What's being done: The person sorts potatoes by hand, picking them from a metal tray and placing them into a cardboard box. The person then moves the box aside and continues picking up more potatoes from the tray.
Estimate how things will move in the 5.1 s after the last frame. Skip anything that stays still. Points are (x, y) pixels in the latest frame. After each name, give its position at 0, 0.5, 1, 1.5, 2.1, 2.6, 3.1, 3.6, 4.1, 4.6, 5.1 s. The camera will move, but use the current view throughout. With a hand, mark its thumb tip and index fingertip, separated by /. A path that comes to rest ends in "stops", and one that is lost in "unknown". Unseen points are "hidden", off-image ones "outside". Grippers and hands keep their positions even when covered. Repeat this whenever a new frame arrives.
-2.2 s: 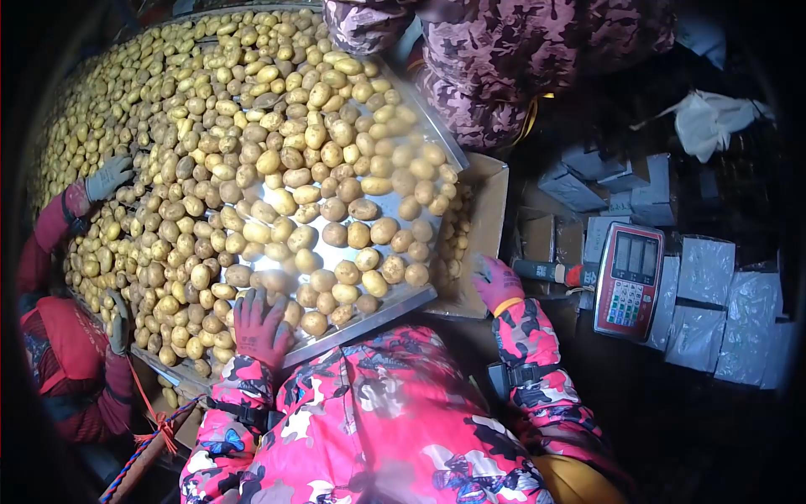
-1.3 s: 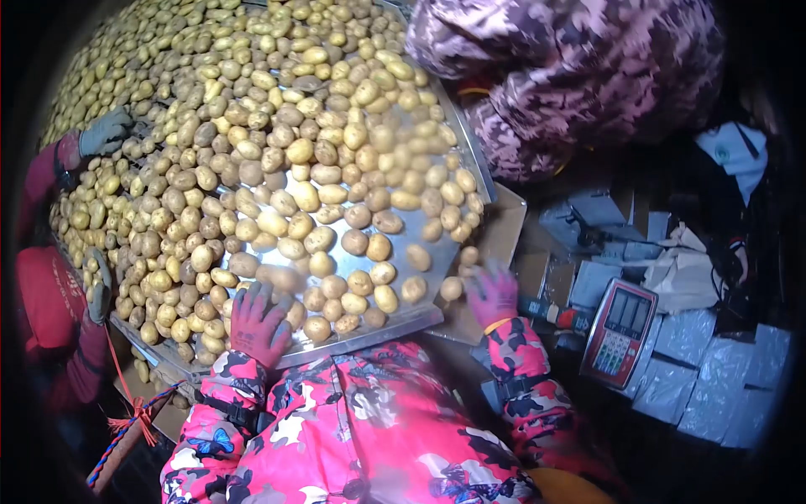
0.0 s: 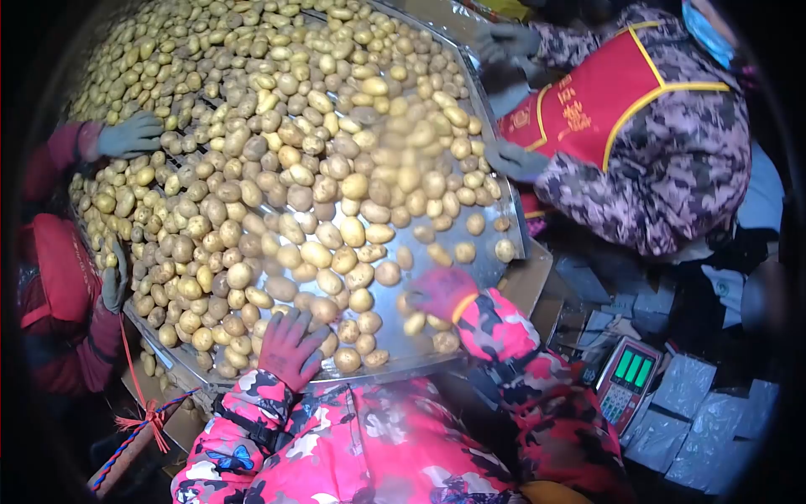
small yellow potato: hidden hidden hidden hidden (395, 119) (321, 281) (402, 325) (339, 391) (285, 432) (262, 448) hidden
left hand: (319, 357)/(323, 331) (309, 360)/(313, 335) (249, 355)/(239, 325) (246, 354)/(237, 325) (247, 353)/(238, 325) (324, 309)/(340, 291) (404, 356)/(413, 340) (305, 367)/(352, 358) (249, 414)/(268, 388) (246, 444)/(258, 437) (231, 457)/(248, 453)
right hand: (415, 288)/(410, 262) (338, 286)/(329, 266) (403, 215)/(404, 193) (389, 132)/(386, 108) (394, 143)/(397, 116) (319, 289)/(316, 271) (421, 321)/(412, 308) (503, 436)/(499, 424) (463, 340)/(463, 319) (392, 316)/(384, 301) (408, 342)/(402, 318)

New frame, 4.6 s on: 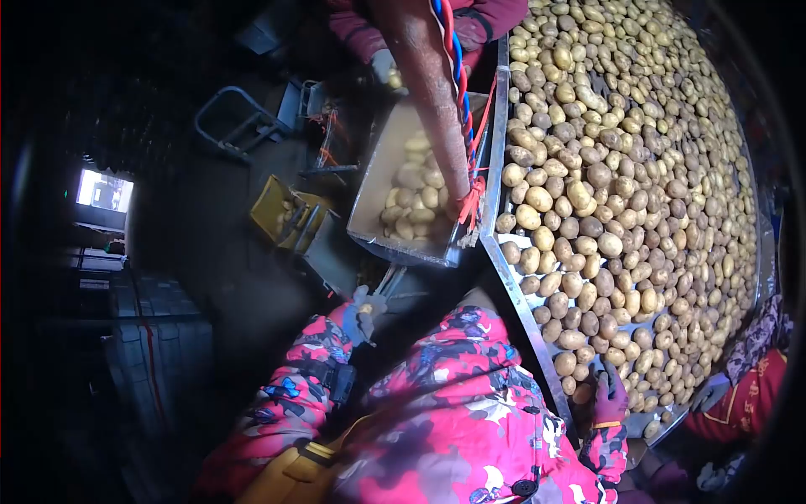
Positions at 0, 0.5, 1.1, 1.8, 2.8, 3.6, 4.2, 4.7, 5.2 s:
left hand: (361, 288)/(377, 298) (347, 279)/(363, 298) (595, 362)/(622, 348) (562, 330)/(593, 303) (573, 312)/(596, 255) (551, 322)/(581, 296) (532, 318)/(560, 306) (534, 263)/(552, 219) (536, 256)/(550, 220)
right hand: (602, 378)/(608, 363) (603, 406)/(615, 389) (565, 434)/(585, 420) (564, 429)/(585, 415) (576, 417)/(585, 403) (570, 417)/(581, 403) (567, 421)/(585, 405) (594, 421)/(609, 408) (691, 314)/(712, 306)

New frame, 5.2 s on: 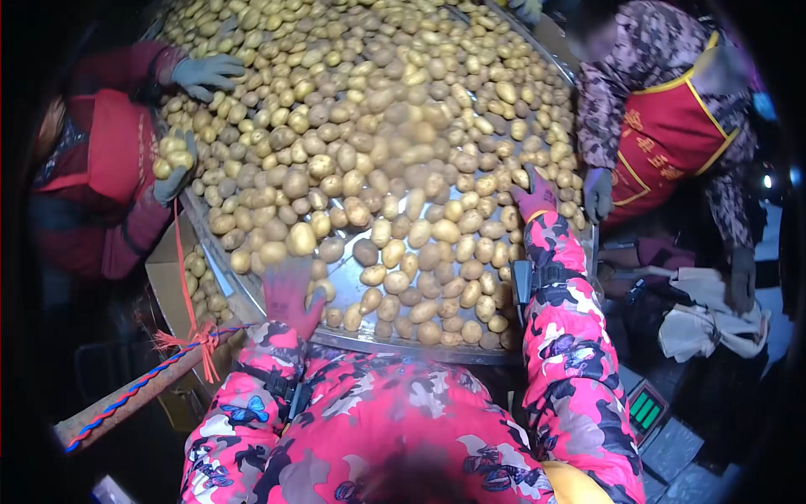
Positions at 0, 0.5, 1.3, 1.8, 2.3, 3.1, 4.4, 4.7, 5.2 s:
round tan potato: hidden hidden (392, 141) (448, 303) (493, 322) hidden hidden hidden hidden
left hand: (321, 296)/(307, 264) (324, 296)/(310, 263) (320, 296)/(308, 264) (458, 334)/(462, 279) (507, 361)/(519, 312) (409, 307)/(422, 272) (416, 325)/(432, 302) (347, 301)/(336, 267) (337, 300)/(331, 266)
right hand: (512, 187)/(530, 160) (343, 220)/(343, 194) (401, 126)/(387, 142) (447, 290)/(443, 283) (511, 293)/(491, 284) (541, 385)/(565, 375) (476, 369)/(486, 333) (474, 370)/(483, 335) (517, 320)/(539, 293)

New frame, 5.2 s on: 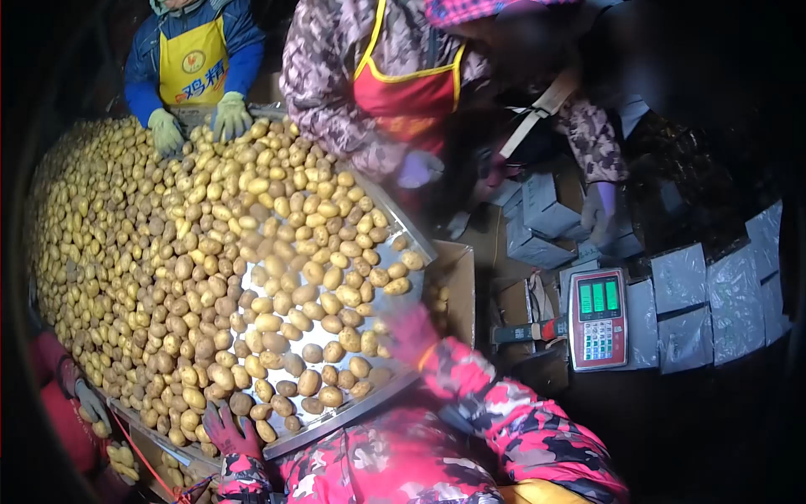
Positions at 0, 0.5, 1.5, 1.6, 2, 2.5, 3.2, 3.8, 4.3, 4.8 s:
oval yellow potato: hidden hidden (242, 337) (228, 383) (211, 454) outside hidden hidden hidden hidden
left hand: (246, 424)/(221, 404) (245, 423)/(224, 406) (236, 407)/(205, 385) (241, 401)/(206, 372) (195, 451)/(208, 427) outside outside unknown
right hand: (378, 344)/(374, 310) (371, 286)/(371, 277) (233, 333)/(234, 346) (218, 376)/(228, 383) (246, 381)/(259, 399) (248, 408)/(252, 408) (338, 386)/(333, 381) (304, 331)/(283, 306) (357, 362)/(346, 340) (332, 370)/(321, 356)

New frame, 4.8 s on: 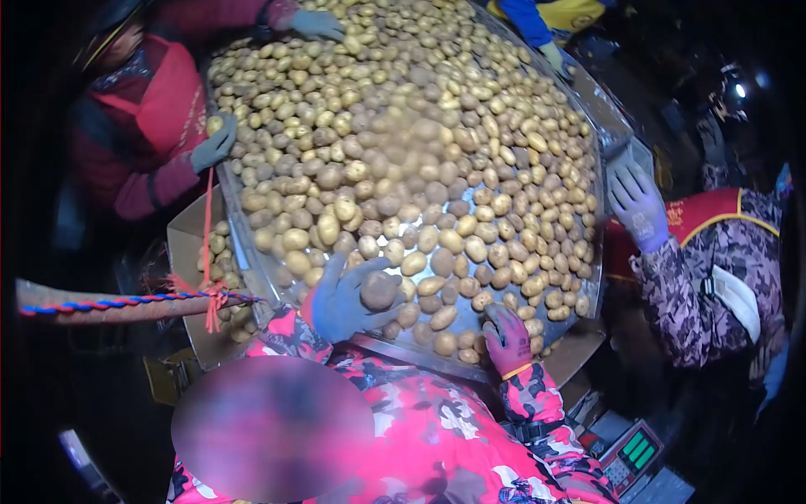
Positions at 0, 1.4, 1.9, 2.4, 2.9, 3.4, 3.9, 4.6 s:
large dark brown potato: (379, 291) (236, 353) (331, 331) (329, 321) (326, 308) (323, 293) (280, 287) (230, 382)
left hand: (388, 306)/(394, 277) (212, 356)/(232, 340) (407, 292)/(424, 291) (545, 385)/(543, 373) (498, 345)/(506, 335) (263, 255)/(326, 235) (239, 276)/(282, 252) (223, 366)/(232, 360)
right hand: (487, 328)/(489, 311) (430, 322)/(429, 307) (458, 387)/(476, 362) unknown

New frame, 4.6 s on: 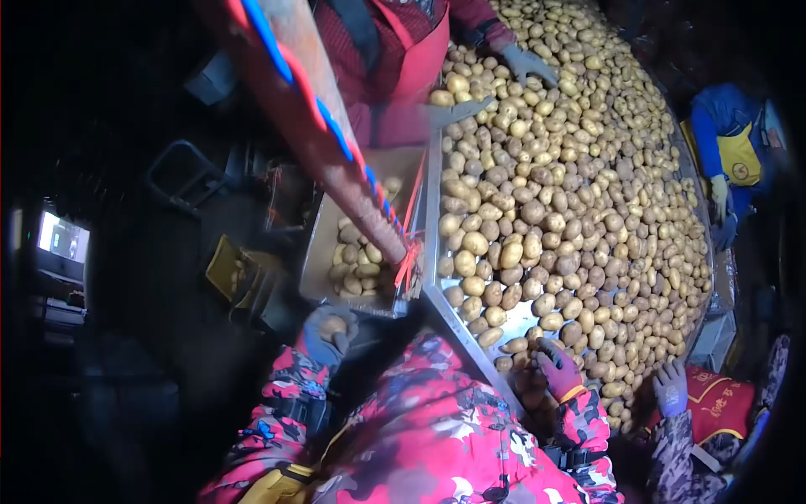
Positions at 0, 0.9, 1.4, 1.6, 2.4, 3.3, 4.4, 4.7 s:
large dark brown potato: (332, 328) (281, 210) hidden hidden hidden hidden hidden hidden
left hand: (335, 310)/(348, 310) (266, 250)/(279, 240) (521, 290)/(531, 258) (560, 287)/(580, 268) (523, 393)/(554, 370) (487, 312)/(505, 285) (580, 339)/(581, 336) (622, 370)/(614, 360)
right hand: (538, 358)/(536, 343) (543, 364)/(541, 352) (548, 428)/(556, 413) (541, 454)/(553, 442) (589, 391)/(612, 374) (645, 393)/(650, 381) (592, 376)/(613, 341) (587, 398)/(614, 377)

